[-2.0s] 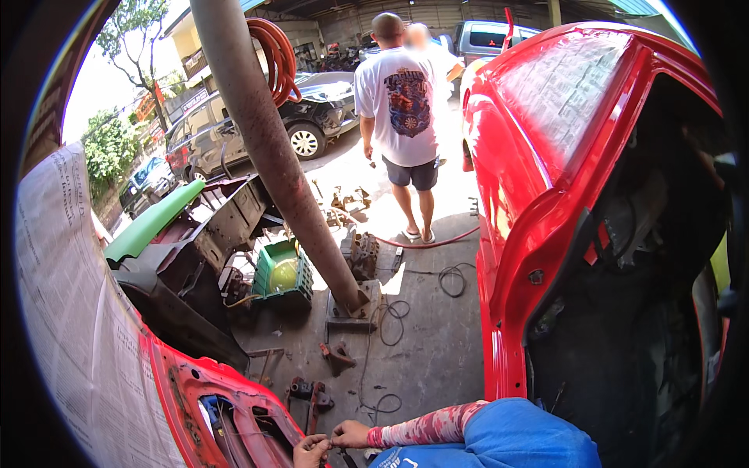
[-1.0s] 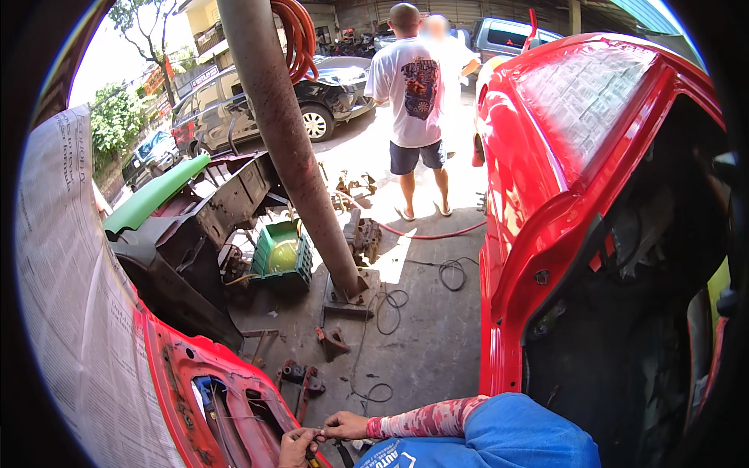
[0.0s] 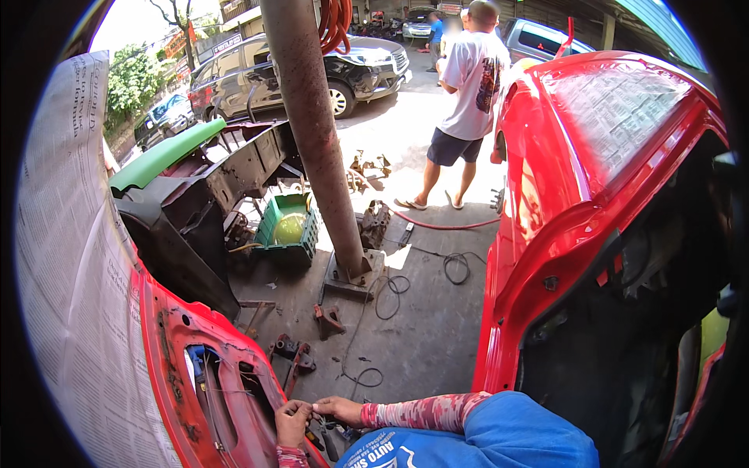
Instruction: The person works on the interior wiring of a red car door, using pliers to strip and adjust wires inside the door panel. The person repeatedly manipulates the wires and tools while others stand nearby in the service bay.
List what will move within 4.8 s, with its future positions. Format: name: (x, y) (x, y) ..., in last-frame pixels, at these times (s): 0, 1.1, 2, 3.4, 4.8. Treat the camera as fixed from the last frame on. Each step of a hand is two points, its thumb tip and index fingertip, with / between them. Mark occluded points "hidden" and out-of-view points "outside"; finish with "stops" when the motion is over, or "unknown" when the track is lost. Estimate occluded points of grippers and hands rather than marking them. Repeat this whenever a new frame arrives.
yellow-handled long-nose pliers: (312, 435) (313, 435) (296, 453) (310, 428) (315, 428)
short wire piece with black clip: (312, 411) (317, 413) (325, 413) (324, 410) (327, 407)
left hand: (310, 403)/(310, 409) (312, 403)/(315, 407) (295, 411)/(302, 413) (322, 432)/(312, 423) (327, 441)/(314, 441)
right hand: (312, 406)/(314, 417) (316, 406)/(321, 418) (324, 408)/(326, 417) (321, 402)/(319, 405) (327, 404)/(327, 406)

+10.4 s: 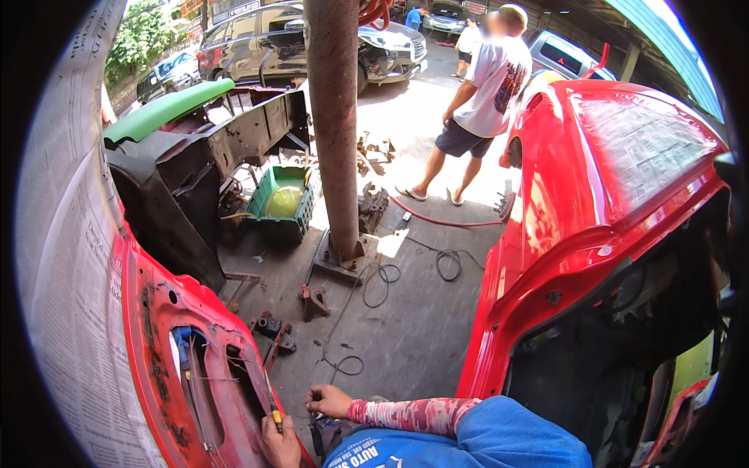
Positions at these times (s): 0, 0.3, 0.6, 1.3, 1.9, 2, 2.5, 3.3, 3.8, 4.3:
yellow-handled long-nose pliers: (274, 409) (279, 410) (292, 409) (262, 418) (250, 379) (248, 380) (250, 384) (244, 379) (245, 379) (238, 377)
short wire piece with black clip: (310, 405) (321, 402) (288, 407) (261, 364) hidden hidden hidden hidden hidden hidden
left hand: (290, 413)/(283, 414) (289, 418)/(290, 423) (298, 419)/(286, 411) (271, 411)/(272, 412) (264, 375)/(263, 377) (262, 374)/(262, 377) (254, 373)/(255, 374) (251, 378)/(249, 381) (251, 379)/(245, 378) (244, 372)/(236, 367)
right hand: (309, 406)/(310, 404) (318, 401)/(319, 397) (282, 404)/(281, 403) (265, 363)/(263, 364) (264, 370)/(260, 370) (261, 372)/(257, 371) (254, 373)/(253, 373) (256, 360)/(253, 356) (250, 358)/(250, 354) (239, 360)/(242, 356)

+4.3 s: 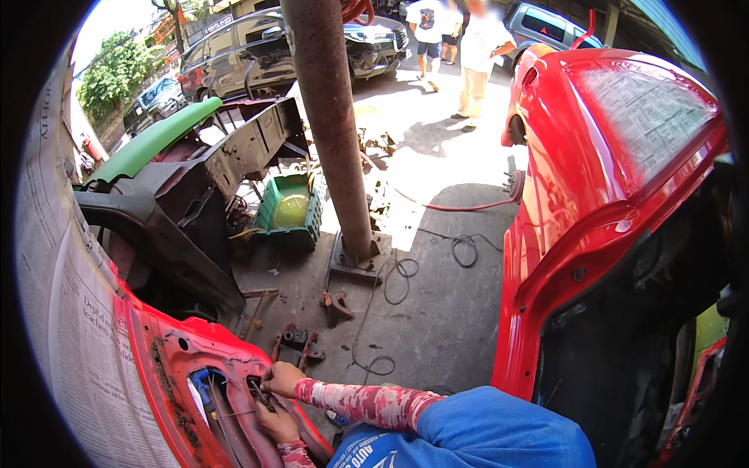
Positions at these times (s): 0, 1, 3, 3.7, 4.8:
yellow-handled long-nose pliers: (266, 404) (264, 399) (278, 414) (274, 416) (291, 425)
left hand: (271, 398)/(263, 394) (271, 390)/(270, 390) (276, 399)/(283, 403) (279, 404)/(283, 406) (291, 415)/(297, 415)
right hand: (264, 387)/(267, 382) (272, 385)/(281, 389) (274, 396)/(278, 399) (275, 402)/(280, 401) (257, 384)/(253, 384)

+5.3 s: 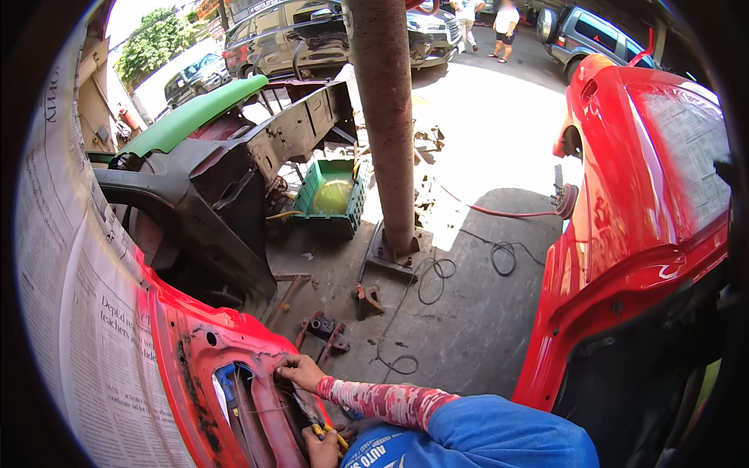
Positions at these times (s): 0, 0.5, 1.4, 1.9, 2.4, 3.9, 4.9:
yellow-handled long-nose pliers: (316, 422) (295, 420) (292, 413) (291, 415) (289, 429) (295, 456) (293, 450)
left hand: (333, 429)/(326, 421) (311, 443)/(312, 431) (296, 426)/(308, 431) (292, 428)/(310, 435) (300, 443)/(315, 439) (308, 464)/(306, 462) (303, 460)/(308, 458)
right hand: (280, 370)/(279, 370) (281, 377)/(280, 376) (287, 388)/(284, 388) (285, 388)/(282, 389) (298, 399)/(295, 395) (337, 422)/(343, 423) outside

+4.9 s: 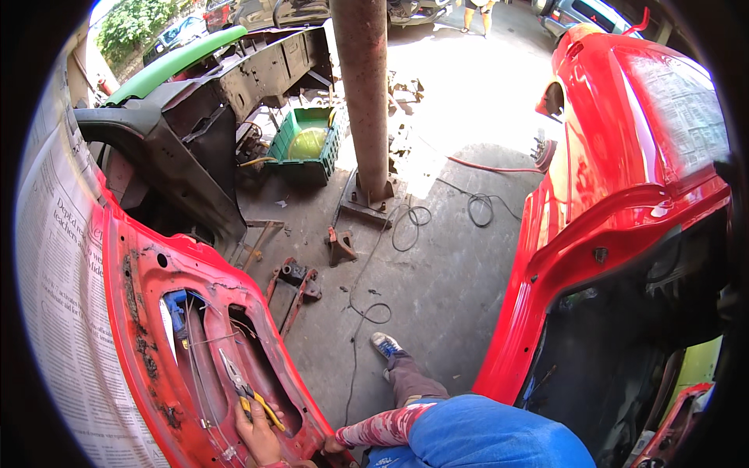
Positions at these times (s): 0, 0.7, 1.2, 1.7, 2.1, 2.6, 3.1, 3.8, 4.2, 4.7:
yellow-handled long-nose pliers: (245, 391) (248, 383) (246, 383) (262, 394) (315, 385) outside (331, 465) (377, 374) (388, 357) (366, 380)
left hand: (254, 402)/(261, 400) (243, 396)/(262, 404) (241, 395)/(259, 398) (252, 403)/(261, 398) (309, 441)/(310, 429) (371, 431)/(379, 430) (377, 430)/(385, 429) (372, 430)/(382, 428) (352, 440)/(363, 436) outside
right hand: (319, 456)/(323, 459) (350, 442)/(356, 446) outside (321, 404)/(314, 407) (297, 390)/(303, 391) outside/(268, 456) outside/(324, 460) (382, 388)/(379, 375) (393, 372)/(390, 360) (366, 395)/(364, 385)

